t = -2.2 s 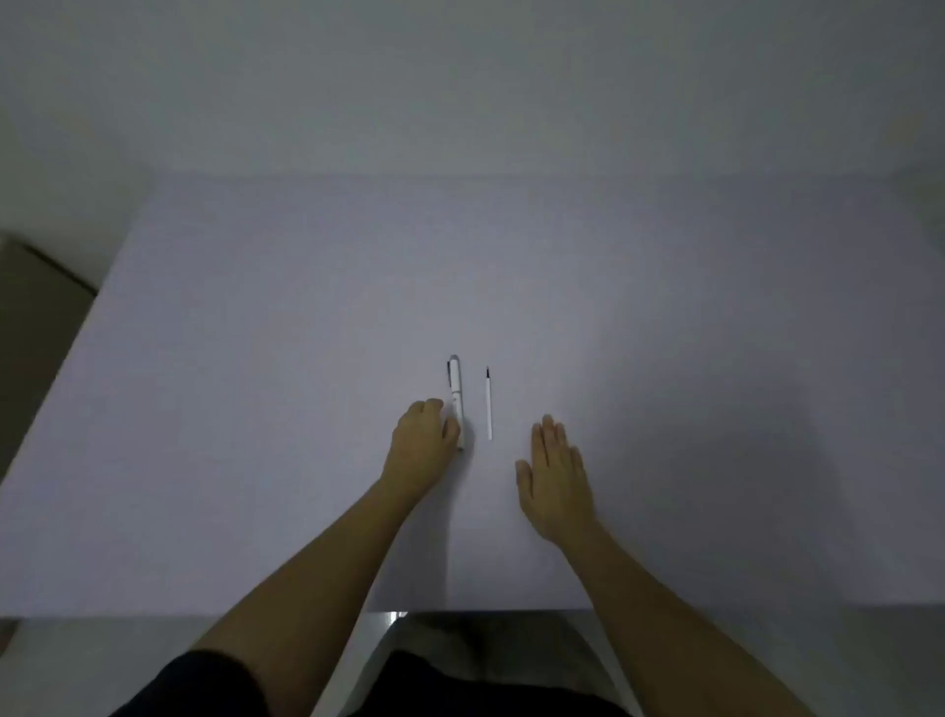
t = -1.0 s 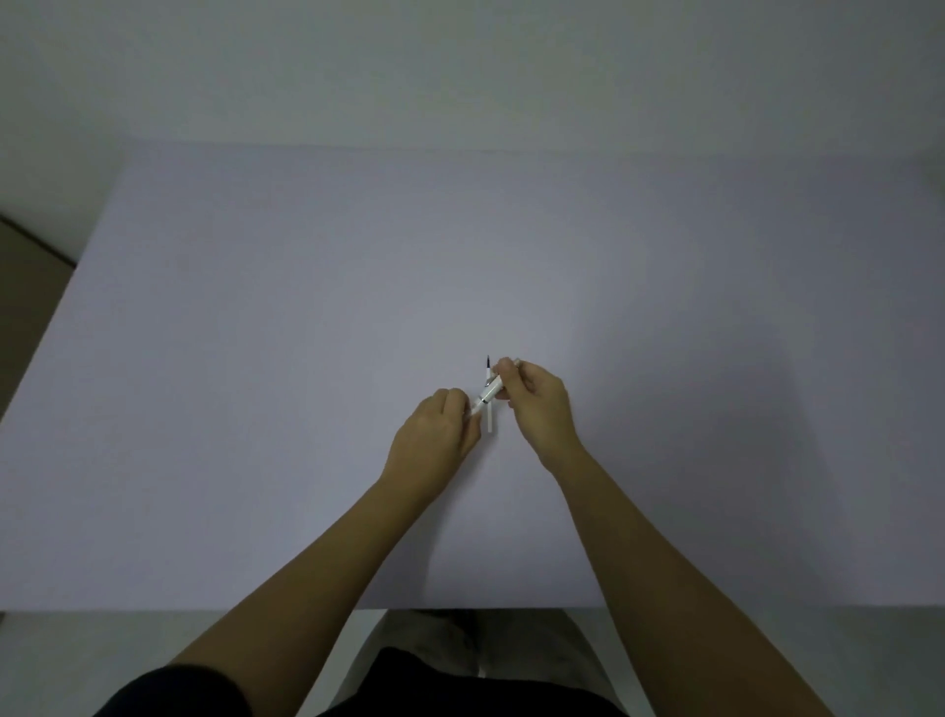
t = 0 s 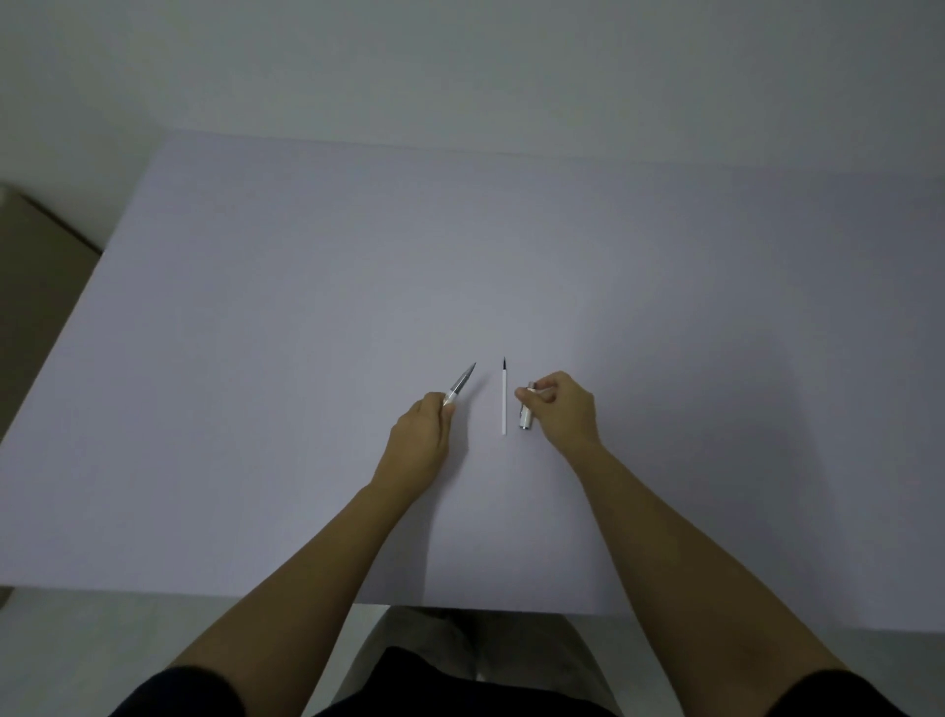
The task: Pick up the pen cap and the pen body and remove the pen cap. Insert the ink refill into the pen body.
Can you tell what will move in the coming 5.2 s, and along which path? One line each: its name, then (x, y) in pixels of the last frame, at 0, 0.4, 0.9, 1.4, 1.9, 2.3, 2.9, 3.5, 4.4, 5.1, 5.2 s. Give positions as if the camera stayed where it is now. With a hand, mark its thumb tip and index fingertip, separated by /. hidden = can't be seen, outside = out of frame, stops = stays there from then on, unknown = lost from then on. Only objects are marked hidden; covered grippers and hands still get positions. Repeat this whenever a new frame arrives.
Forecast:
white pen body: (447, 401) (456, 393) (467, 393) (471, 394) (491, 385) (476, 395) (476, 390) (484, 389) stops
white pen cap: (527, 408) (530, 408) (530, 383) (523, 420) stops
silver pen tip section: (464, 378) (472, 369) (483, 371) (488, 371) (502, 371) (500, 370) (507, 360) (513, 363) (509, 365) (511, 367) (517, 365)
left hand: (447, 401)/(446, 414) (456, 392)/(456, 399) (467, 393)/(465, 405) (472, 394)/(469, 405) (485, 385)/(493, 407) (488, 395)/(478, 407) (474, 397)/(468, 416) (478, 398)/(472, 416) (474, 401)/(470, 422) stops
right hand: (521, 390)/(535, 392) (522, 387)/(533, 389) (525, 389)/(533, 388) (525, 369)/(522, 378) (506, 353)/(495, 364) (501, 359)/(487, 358) (498, 363)/(491, 366) (505, 359)/(496, 358) (497, 372)/(490, 363) (503, 366)/(511, 348) (500, 364)/(516, 348)

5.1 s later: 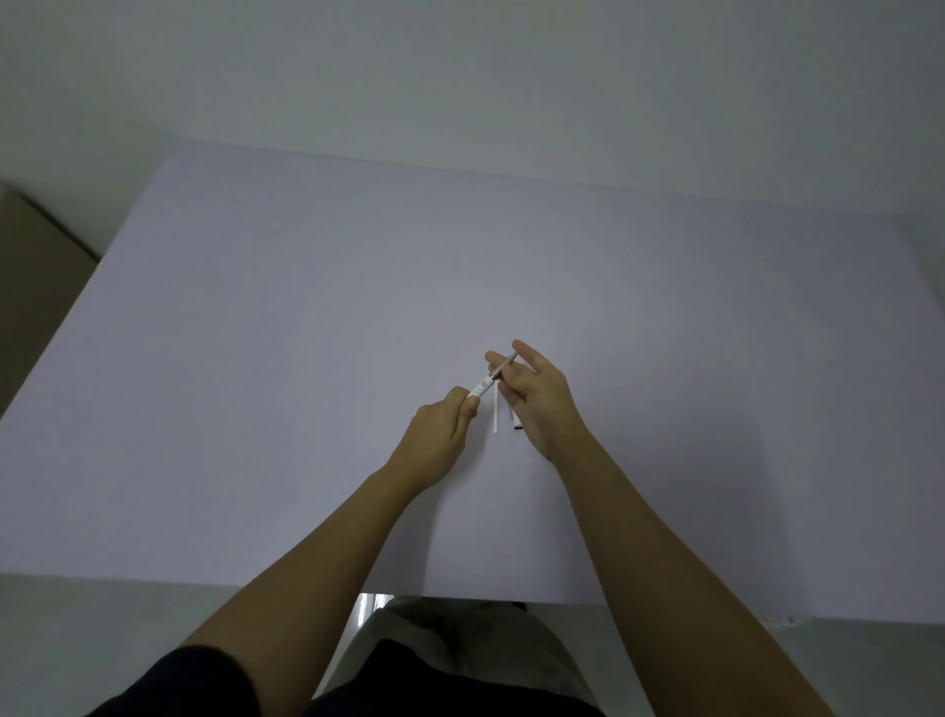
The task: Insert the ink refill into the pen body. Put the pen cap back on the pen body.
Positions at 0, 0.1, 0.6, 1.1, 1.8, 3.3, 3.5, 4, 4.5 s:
white pen body: (478, 390) (481, 390) (482, 388) (484, 384) (482, 384) (460, 383) (463, 382) (477, 383) (463, 395)
silver pen tip section: (505, 365) (511, 364) (509, 359) (515, 353) (511, 351) (530, 404) (530, 415) (534, 413) (539, 410)
clear refill with dark ink: hidden hidden hidden hidden hidden (474, 355) (476, 355) (486, 366) (556, 400)
left hand: (473, 396)/(469, 417) (475, 397)/(471, 419) (477, 392)/(475, 414) (478, 389)/(478, 410) (476, 390)/(479, 408) (458, 386)/(466, 392) (460, 386)/(468, 391) (477, 389)/(481, 396) (463, 401)/(463, 408)
right hand: (499, 363)/(506, 349) (495, 361)/(510, 349) (502, 356)/(517, 340) (500, 352)/(494, 359) (507, 344)/(509, 330) (526, 411)/(540, 410) (534, 403)/(546, 405) (488, 348)/(480, 356) (549, 373)/(557, 377)

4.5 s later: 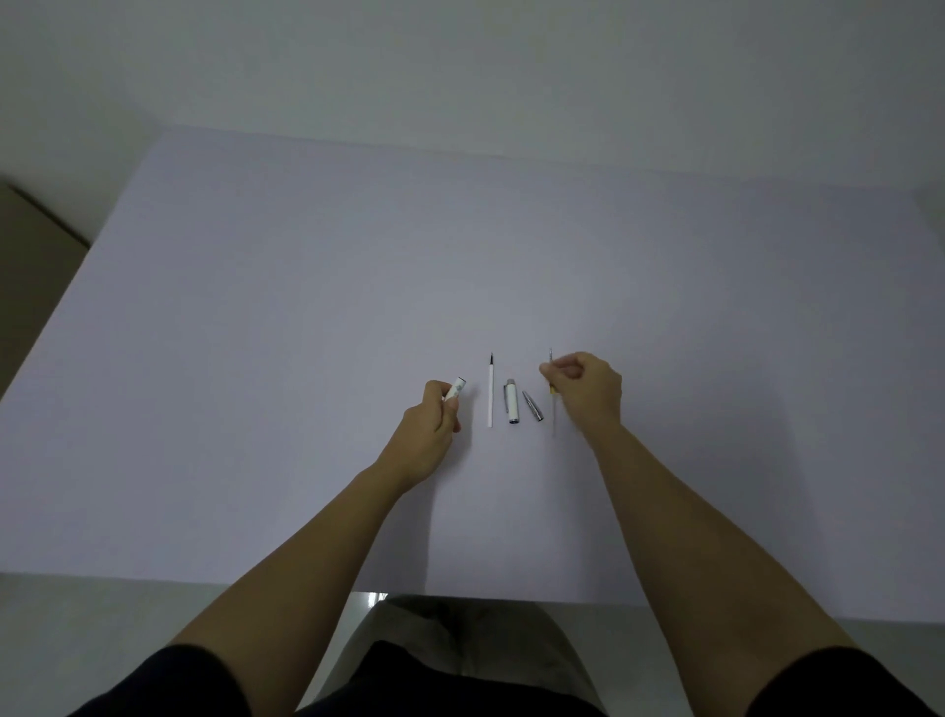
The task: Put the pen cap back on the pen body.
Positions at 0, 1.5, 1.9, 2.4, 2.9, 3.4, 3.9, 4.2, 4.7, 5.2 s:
white pen body: (453, 390) (418, 369) (453, 374) (466, 368) (463, 359) (459, 357) (459, 356) (459, 359) (469, 375) (470, 372)
white ink refill: (490, 390) (461, 344) (484, 330) (485, 341) (478, 341) (471, 339) (472, 338) (471, 339) (486, 359) (486, 356)
silver pen tip section: (533, 405) (533, 405) (533, 405) (533, 405) (533, 405) (528, 404) (524, 404) (528, 399) (525, 325) (513, 331)
left hand: (453, 396)/(454, 403) (417, 373)/(423, 378) (451, 379)/(456, 385) (460, 371)/(469, 381) (465, 359)/(473, 362) (462, 358)/(468, 366) (461, 358)/(467, 365) (462, 359)/(467, 368) (474, 373)/(477, 387) (474, 370)/(479, 381)
right hand: (544, 366)/(553, 369) (475, 313)/(479, 308) (509, 301)/(513, 295) (503, 322)/(505, 315) (503, 344)/(498, 344) (537, 407)/(528, 403) (522, 406)/(533, 398) (528, 400)/(535, 391) (527, 321)/(531, 309) (513, 324)/(517, 312)

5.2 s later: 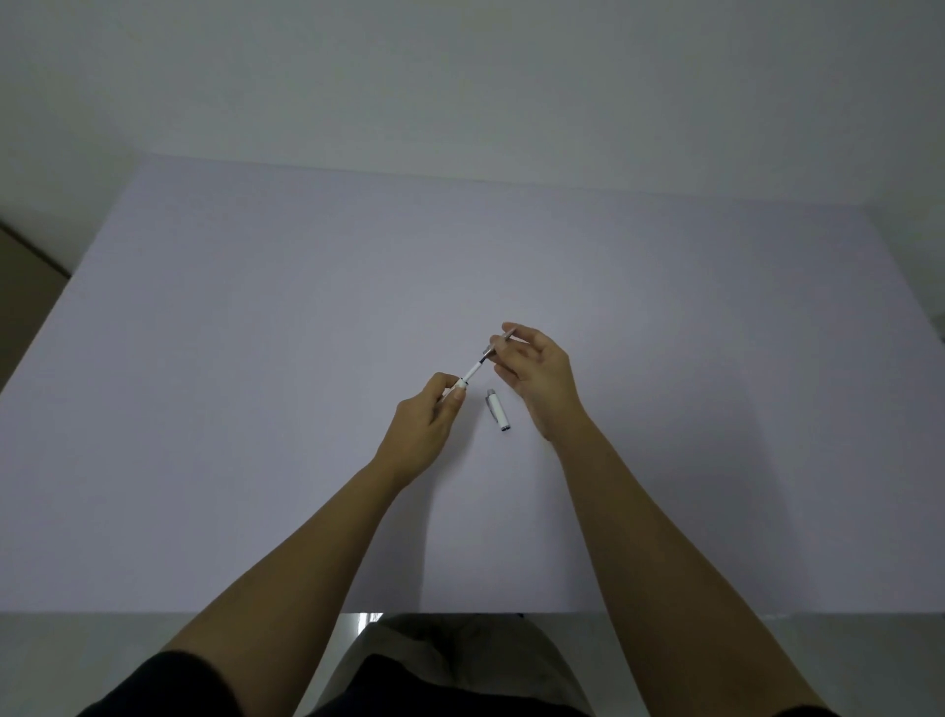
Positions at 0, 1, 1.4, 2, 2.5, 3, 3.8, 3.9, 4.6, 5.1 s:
silver pen tip section: (496, 346) (480, 373) (485, 370) (485, 369) (491, 369) (491, 372) (491, 367) stops
right hand: (496, 340)/(499, 328) (486, 362)/(477, 358) (493, 359)/(480, 364) (491, 357)/(482, 365) (496, 358)/(484, 361) (496, 358)/(487, 373) (495, 356)/(482, 350) (492, 352)/(484, 362) (491, 348)/(475, 354) (494, 350)/(481, 361)

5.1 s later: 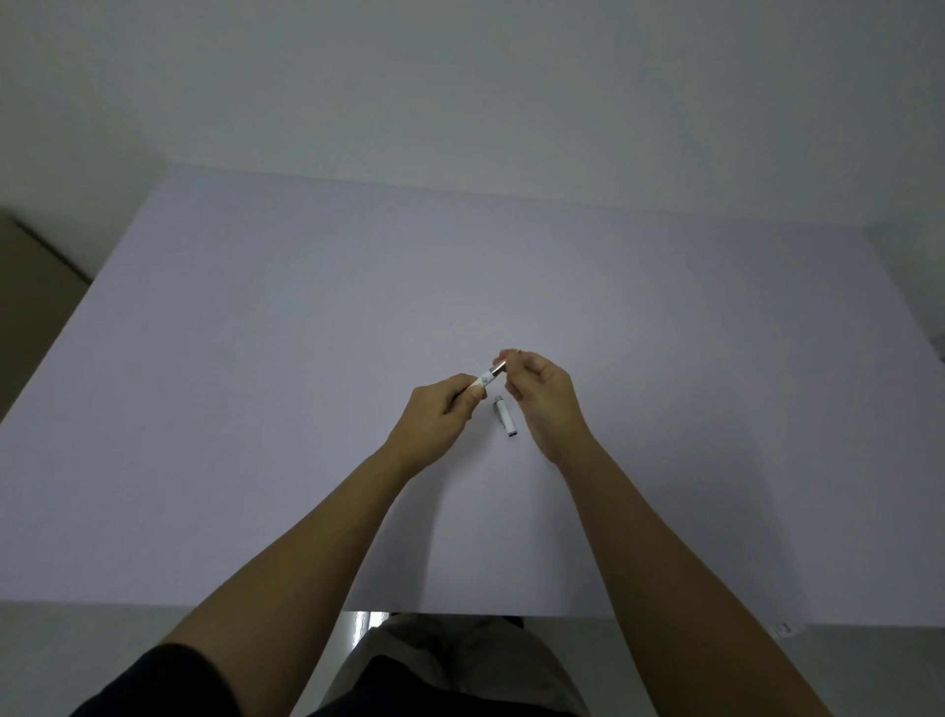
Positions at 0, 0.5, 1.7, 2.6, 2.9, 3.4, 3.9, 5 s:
white pen body: (481, 381) (483, 380) (449, 361) (456, 377) (459, 374) (464, 378) (478, 402) (496, 422)
white pen cap: (505, 415) (505, 415) hidden (513, 334) (505, 338) (490, 358) (492, 375) (498, 394)
silver pen tip section: (501, 367) (502, 365) (469, 339) (479, 359) (479, 359) hidden hidden hidden
left hand: (475, 382)/(481, 399) (477, 379)/(483, 397) (445, 365)/(452, 379) (454, 379)/(457, 398) (455, 375)/(456, 396) (457, 381)/(460, 398) (478, 404)/(465, 423) (502, 422)/(489, 420)
right hand: (505, 355)/(492, 365) (501, 350)/(492, 363) (495, 401)/(504, 393) (517, 316)/(524, 316) (505, 322)/(516, 324) (486, 347)/(483, 348) (483, 358)/(483, 362) (527, 411)/(529, 398)

